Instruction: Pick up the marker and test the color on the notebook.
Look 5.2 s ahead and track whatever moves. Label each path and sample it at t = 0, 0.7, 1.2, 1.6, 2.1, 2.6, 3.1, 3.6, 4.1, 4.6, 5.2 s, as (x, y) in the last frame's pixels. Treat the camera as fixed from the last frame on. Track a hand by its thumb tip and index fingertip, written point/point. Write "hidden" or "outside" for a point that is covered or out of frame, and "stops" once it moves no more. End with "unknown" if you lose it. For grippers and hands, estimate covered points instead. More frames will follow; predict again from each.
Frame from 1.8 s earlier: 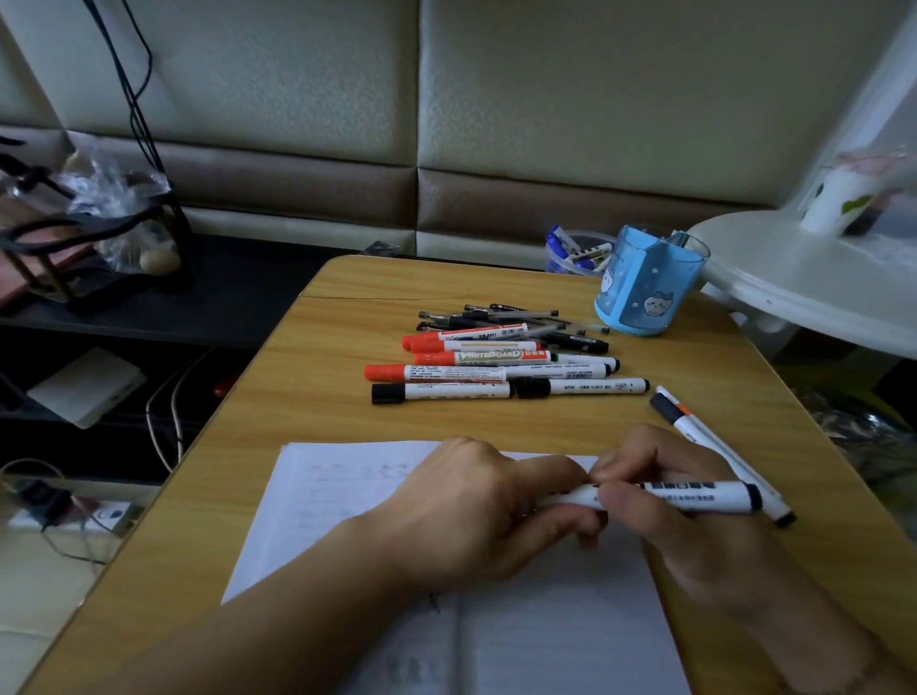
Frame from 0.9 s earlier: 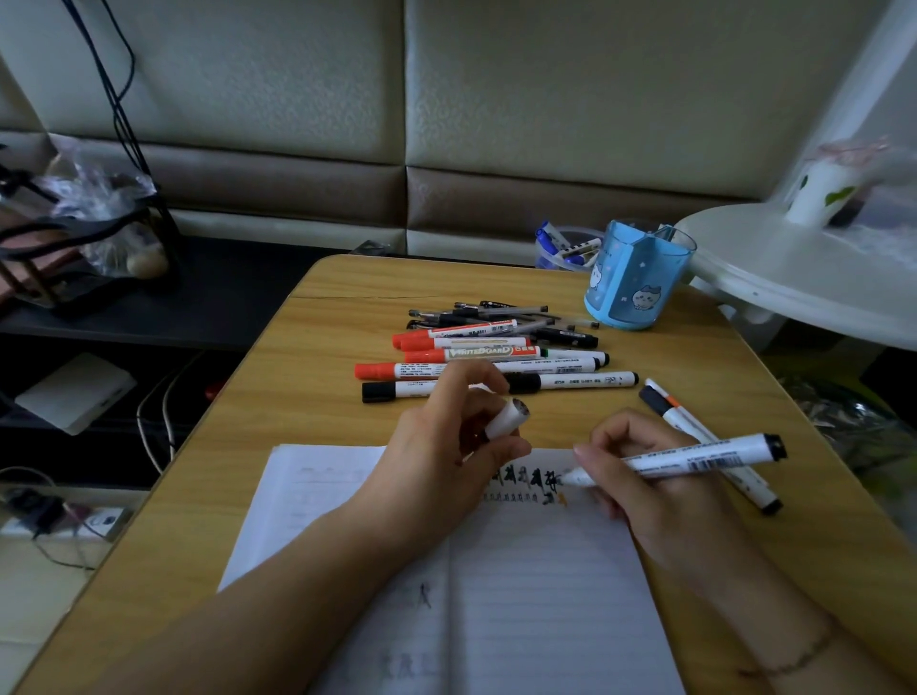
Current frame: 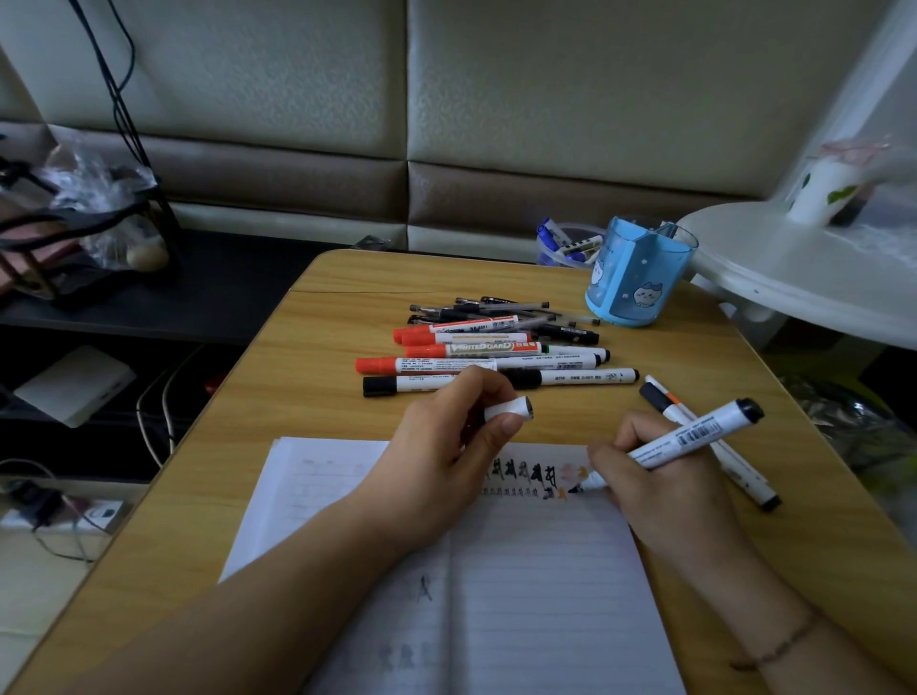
white-capped whiteboard marker: (669, 447) (693, 438) (629, 451) (623, 449) (783, 363) (718, 408) stops
black-capped white marker: (426, 383) (426, 383) (426, 383) (426, 383) (426, 383) (455, 379) (456, 393) (632, 490) (707, 418) (678, 449) (682, 444)
red WhiteBoard marker: (437, 365) (437, 365) (437, 365) (437, 365) (437, 365) (437, 365) (457, 379) (389, 417) stops
left hand: (518, 411)/(515, 406) (522, 418)/(520, 409) (533, 437)/(532, 423) (529, 429)/(532, 415) (411, 377)/(407, 345) (418, 374)/(425, 346) (432, 394)/(436, 376) (550, 484)/(543, 479) (493, 434)/(517, 397) (499, 419)/(508, 394) (507, 433)/(525, 405)
right hand: (587, 447)/(623, 480) (593, 427)/(621, 450) (618, 440)/(583, 434) (584, 446)/(565, 435) (750, 388)/(775, 351) (714, 397)/(727, 387) (711, 378)/(708, 370) (553, 508)/(567, 488) (651, 422)/(603, 407) (589, 448)/(636, 480) (594, 441)/(638, 473)

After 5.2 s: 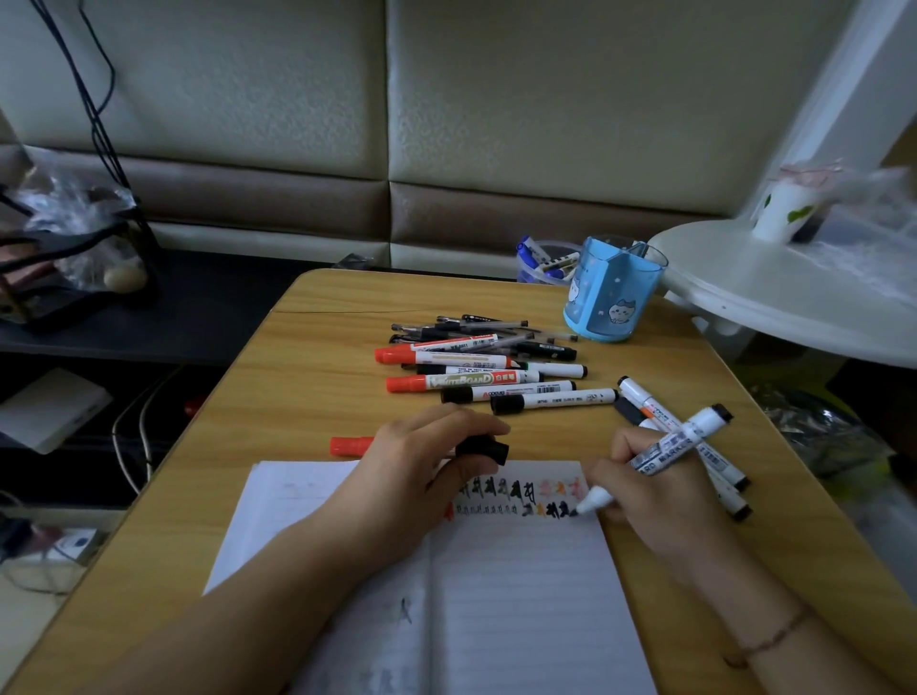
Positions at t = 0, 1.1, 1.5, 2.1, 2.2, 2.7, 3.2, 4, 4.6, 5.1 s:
black-capped white marker: (652, 460) (581, 475) (743, 373) (713, 424) (709, 430) stops
red WhiteBoard marker: (365, 447) (365, 447) (450, 450) (481, 405) (522, 419) (589, 523) (665, 457) (658, 464) (653, 459) (580, 466)
left hand: (487, 453)/(504, 424) (486, 457)/(511, 443) (423, 431)/(421, 427) (461, 416)/(458, 407) (498, 435)/(496, 411) (547, 526)/(548, 515) (442, 450)/(484, 409) (480, 466)/(490, 430) (483, 471)/(498, 440) (489, 471)/(493, 436)
right hand: (573, 457)/(615, 488) (564, 470)/(529, 457) (743, 369)/(737, 361) (632, 414)/(640, 387) (550, 507)/(539, 435) (527, 497)/(556, 516) (584, 445)/(591, 454) (594, 457)/(622, 487) (590, 454)/(621, 481) (583, 463)/(560, 452)

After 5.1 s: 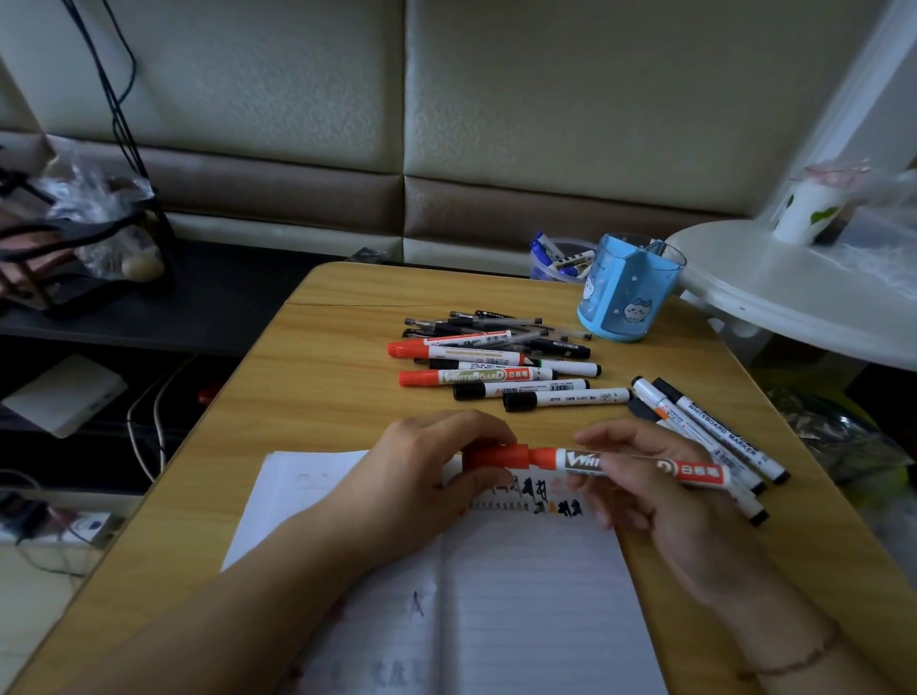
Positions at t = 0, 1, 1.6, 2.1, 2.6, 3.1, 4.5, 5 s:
red WhiteBoard marker: (596, 464) (655, 470) outside outside hidden hidden hidden hidden
black-capped white marker: (566, 398) (566, 398) (566, 398) (566, 398) (566, 398) (549, 396) (678, 470) (677, 467)
left hand: (502, 468)/(506, 433) (561, 498)/(535, 441) outside outside (516, 436)/(501, 408) (493, 419)/(478, 369) (512, 443)/(503, 400) (515, 450)/(510, 421)
right hand: (599, 462)/(575, 450) (681, 454)/(695, 459) outside outside (652, 445)/(643, 422) (577, 396)/(581, 374) (616, 458)/(644, 493) (616, 453)/(647, 489)

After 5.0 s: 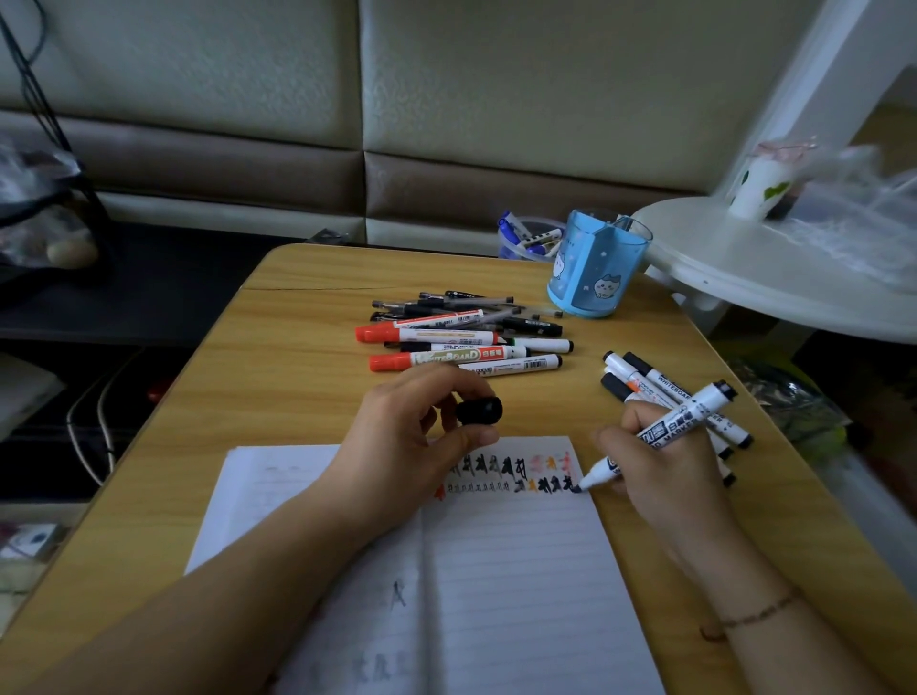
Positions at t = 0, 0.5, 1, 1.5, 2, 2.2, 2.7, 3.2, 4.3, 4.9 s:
black-capped white marker: (656, 437) (609, 437) (607, 448) (623, 374) (624, 404) (599, 409) stops
black WHITEBOARD marker: (502, 367) (502, 367) (502, 367) (502, 367) (482, 390) (538, 380) (634, 481) (618, 484) (567, 471) (545, 485)
left hand: (494, 430)/(489, 401) (501, 440)/(496, 410) (498, 418)/(517, 421) (450, 395)/(449, 368) (444, 399)/(446, 387) (462, 377)/(466, 376) (529, 459)/(530, 449) (538, 486)/(536, 467) (422, 387)/(447, 325) (458, 398)/(429, 361)
right hand: (594, 427)/(625, 461) (594, 431)/(572, 430) (572, 431)/(546, 432) (609, 403)/(597, 408) (598, 430)/(594, 399) (566, 414)/(568, 396) (535, 461)/(546, 466) (526, 466)/(548, 489) (487, 474)/(499, 466) (477, 475)/(503, 501)

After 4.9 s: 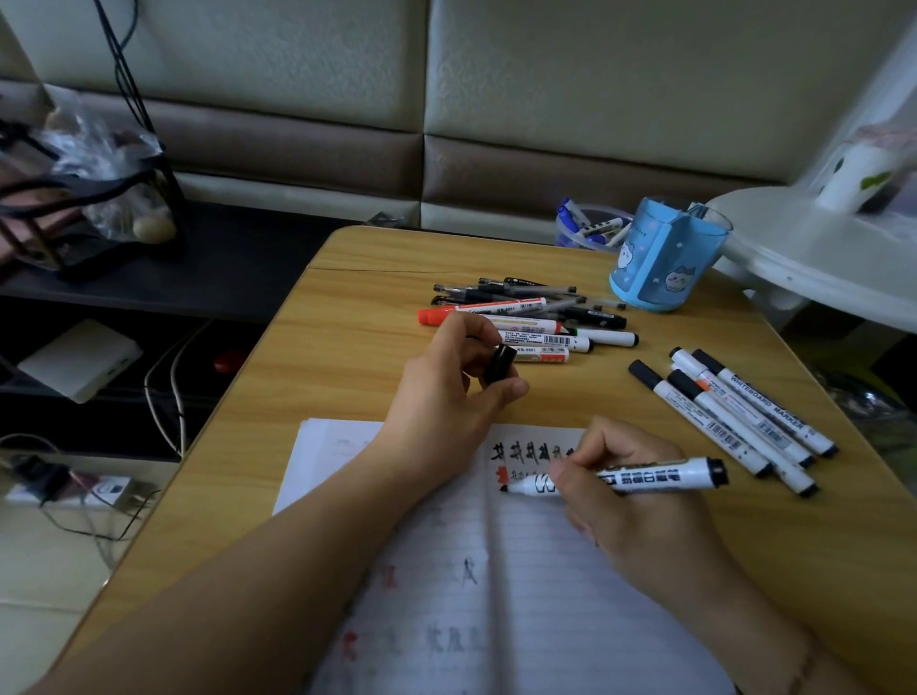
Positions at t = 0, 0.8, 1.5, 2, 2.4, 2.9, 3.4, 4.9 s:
black WHITEBOARD marker: (616, 480) (662, 454) (629, 424) (634, 428) (639, 434) (653, 369) stops
red Comix whiteboard marker: (527, 354) (527, 354) (527, 354) (527, 354) (527, 354) (511, 355) (646, 387) (630, 476)
left hand: (526, 385)/(501, 346) (509, 356)/(526, 347) (509, 348)/(532, 367) (533, 341)/(523, 387) (535, 346)/(534, 391) (470, 359)/(465, 326) (542, 371)/(553, 358) (522, 394)/(505, 361)
right hand: (552, 463)/(575, 492) (581, 432)/(600, 445) (642, 419)/(596, 387) (649, 418)/(596, 381) (620, 426)/(583, 395) (635, 449)/(636, 418) (646, 419)/(631, 374) (538, 466)/(576, 490)

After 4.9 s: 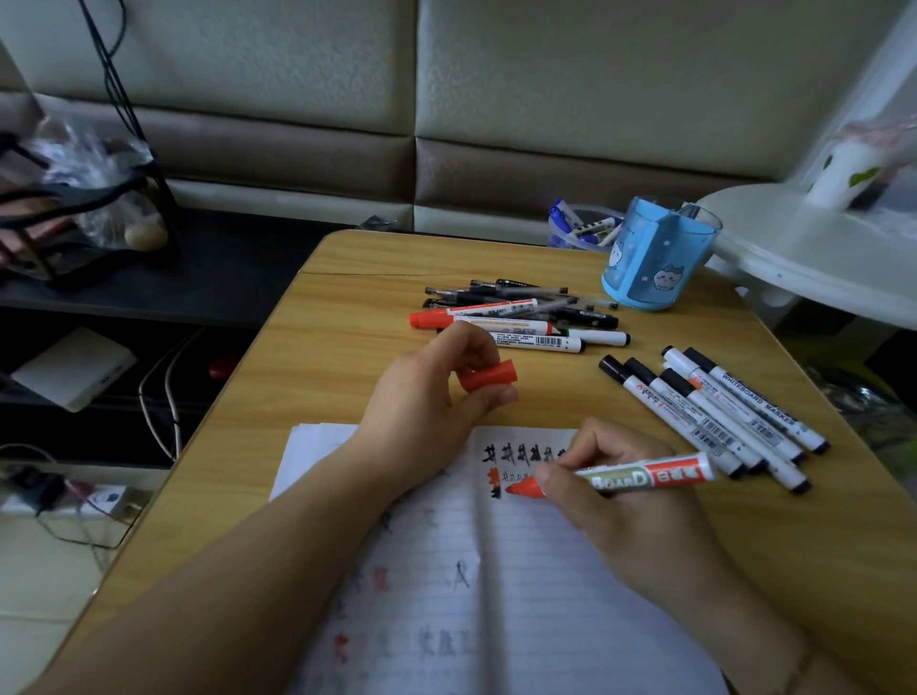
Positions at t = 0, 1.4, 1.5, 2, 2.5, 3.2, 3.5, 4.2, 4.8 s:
red Comix whiteboard marker: (612, 477) (661, 433) (658, 429) (636, 425) (647, 420) (772, 373) (761, 381) (779, 383) (779, 383)
red-capped marker with red end: (486, 324) (486, 324) (486, 324) (486, 324) (486, 324) (486, 324) (486, 324) (467, 362) (639, 442)
left hand: (512, 396)/(495, 363) (507, 386)/(517, 361) (510, 387)/(520, 364) (538, 390)/(541, 379) (541, 385)/(545, 375) (494, 376)/(477, 326) (489, 374)/(464, 312) (443, 357)/(433, 339) (567, 421)/(566, 410)
right hand: (528, 468)/(566, 492) (637, 417)/(610, 404) (634, 418)/(615, 411) (633, 409)/(586, 401) (627, 417)/(595, 405) (797, 403)/(792, 386) (781, 400)/(778, 389) (781, 388)/(785, 376) (628, 456)/(601, 428)

